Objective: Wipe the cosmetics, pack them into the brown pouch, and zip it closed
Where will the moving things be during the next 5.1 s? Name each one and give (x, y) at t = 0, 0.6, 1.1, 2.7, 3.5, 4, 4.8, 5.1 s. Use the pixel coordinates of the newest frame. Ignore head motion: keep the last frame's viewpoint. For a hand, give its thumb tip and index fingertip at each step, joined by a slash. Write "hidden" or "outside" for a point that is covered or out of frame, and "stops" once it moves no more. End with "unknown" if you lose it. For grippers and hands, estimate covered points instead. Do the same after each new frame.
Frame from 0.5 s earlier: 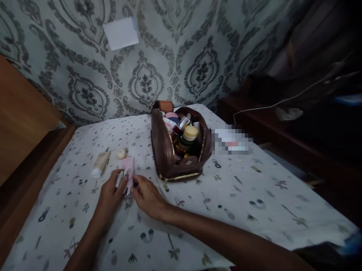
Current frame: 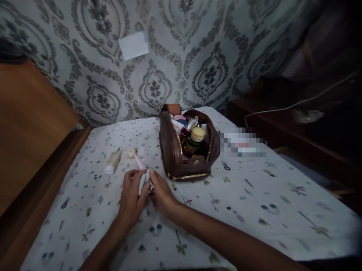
pink tube with silver cap: (144, 172) (140, 190) (143, 181) (144, 188) (154, 181) (144, 178) (148, 167) (151, 184)
white wipe: (143, 181) (123, 167) (129, 169) (128, 165) (144, 170) (145, 177) (152, 181) (141, 166)
left hand: (146, 181)/(145, 171) (124, 154)/(127, 157) (127, 159)/(133, 160) (126, 161)/(130, 163) (143, 168)/(145, 167) (148, 172)/(145, 168) (154, 181)/(146, 163) (139, 166)/(145, 168)
right hand: (148, 168)/(140, 174) (143, 187)/(140, 193) (140, 189)/(138, 189) (140, 190)/(142, 191) (150, 172)/(146, 182) (150, 175)/(142, 171) (151, 174)/(152, 172) (148, 180)/(146, 187)

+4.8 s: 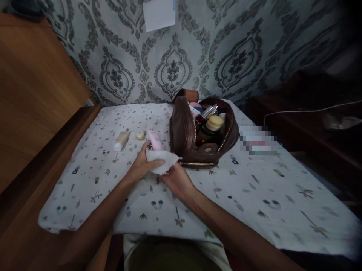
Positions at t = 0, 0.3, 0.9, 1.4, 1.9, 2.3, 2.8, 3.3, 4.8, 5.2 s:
pink tube with silver cap: (158, 148) (160, 163) (151, 156) (142, 145) (165, 157) (173, 166) (222, 163) (238, 119) (204, 124) (199, 132)
white wipe: (162, 160) (152, 145) (139, 144) (146, 153) (154, 166) (158, 174) (162, 173) stops
left hand: (165, 160)/(156, 143) (151, 144)/(154, 149) (139, 139)/(145, 141) (151, 146)/(151, 151) (165, 163)/(157, 161) (167, 169)/(162, 168) (164, 167)/(168, 168) (161, 167)/(165, 165) stops
right hand: (162, 154)/(163, 152) (160, 157)/(156, 165) (156, 161)/(158, 161) (159, 157)/(156, 160) (165, 154)/(165, 157) (186, 164)/(185, 158) (259, 156)/(255, 170) (253, 110)/(253, 124) (210, 109)/(205, 111) (204, 126)/(200, 132)

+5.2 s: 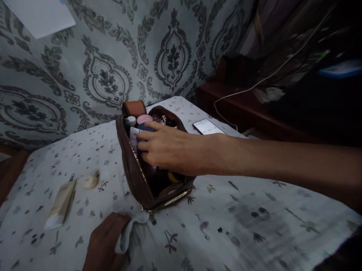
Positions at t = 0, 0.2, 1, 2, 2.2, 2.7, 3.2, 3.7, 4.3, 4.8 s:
pink tube with silver cap: (151, 165) (151, 169) (151, 157) stops
pale yellow tube with white cap: (61, 204) (61, 204) (61, 204) (61, 204) (61, 204) (61, 204) (61, 204) (59, 194) (127, 259) outside
white wipe: (129, 232) (129, 232) (131, 230) (133, 224) (133, 224) (134, 224) (73, 213) (57, 212) outside (115, 257)
left hand: (124, 233)/(130, 223) (126, 233)/(130, 222) (121, 234)/(129, 219) (115, 245)/(131, 221) (116, 246)/(132, 224) (117, 242)/(131, 223) (73, 217)/(80, 200) (56, 214)/(51, 204) outside/(108, 252) (109, 244)/(114, 233)
right hand: (154, 156)/(153, 162) (153, 158)/(154, 165) (166, 139)/(151, 135) (176, 150)/(166, 137) (176, 151)/(165, 138) (175, 151)/(165, 138) (182, 163)/(176, 142) outside outside/(110, 254) outside

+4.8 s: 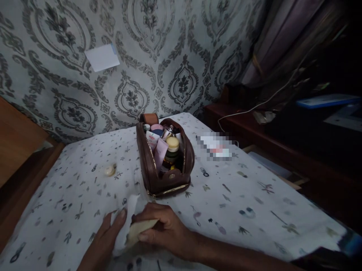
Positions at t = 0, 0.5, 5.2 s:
pale yellow tube with white cap: (140, 230) (139, 221) (120, 199)
small jar with cream lid: (109, 171) (109, 171) (147, 218)
white wipe: (126, 224) (122, 239) hidden
left hand: (124, 211)/(125, 210) (121, 223)/(125, 219) unknown
right hand: (137, 241)/(131, 230) (140, 252)/(133, 206) (148, 229)/(142, 199)

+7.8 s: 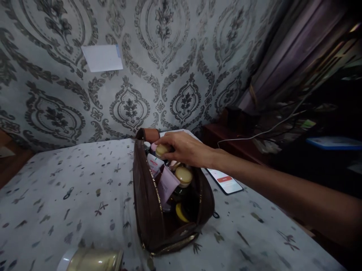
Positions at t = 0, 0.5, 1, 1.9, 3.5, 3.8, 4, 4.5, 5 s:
pink tube with silver cap: (167, 186) (167, 186) (167, 186) (167, 186) (167, 186) (167, 186) (167, 186) (179, 200) (171, 198)
small jar with cream lid: (162, 151) (162, 151) (161, 151) (161, 151) (163, 143) (169, 137) (192, 142) (202, 158) (184, 153)
white wipe: hidden hidden hidden (130, 165) (136, 163) (131, 165) (128, 175) hidden hidden
right hand: (162, 154)/(155, 150) (164, 150)/(156, 144) (174, 135)/(171, 130) (166, 148)/(159, 145) (161, 142)/(166, 146) (170, 136)/(173, 143) (194, 143)/(191, 146) (219, 165)/(201, 162) (188, 159)/(188, 156)

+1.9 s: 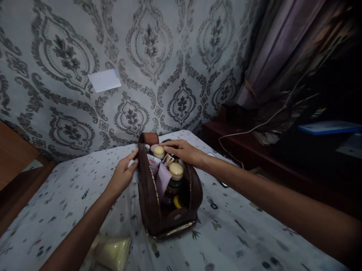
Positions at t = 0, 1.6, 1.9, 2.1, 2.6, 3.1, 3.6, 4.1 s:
pink tube with silver cap: (163, 180) (163, 180) (163, 180) (163, 180) (178, 194) (171, 192) (163, 192) (155, 191)
small jar with cream lid: (159, 152) (159, 145) (163, 139) (179, 141) (178, 151) (170, 150) (169, 150) (179, 153)
left hand: (141, 158)/(140, 148) (147, 160)/(149, 151) (143, 160)/(144, 150) (137, 162)/(139, 155) (184, 225)/(196, 213) (175, 220)/(191, 203) (156, 191)/(163, 192) (161, 178)/(162, 175)
right hand: (162, 148)/(156, 146) (155, 144)/(161, 147) (162, 138)/(166, 144) (177, 141)/(179, 145) (181, 153)/(179, 155) (170, 153)/(173, 152) (169, 153)/(173, 152) (179, 159)/(179, 157)

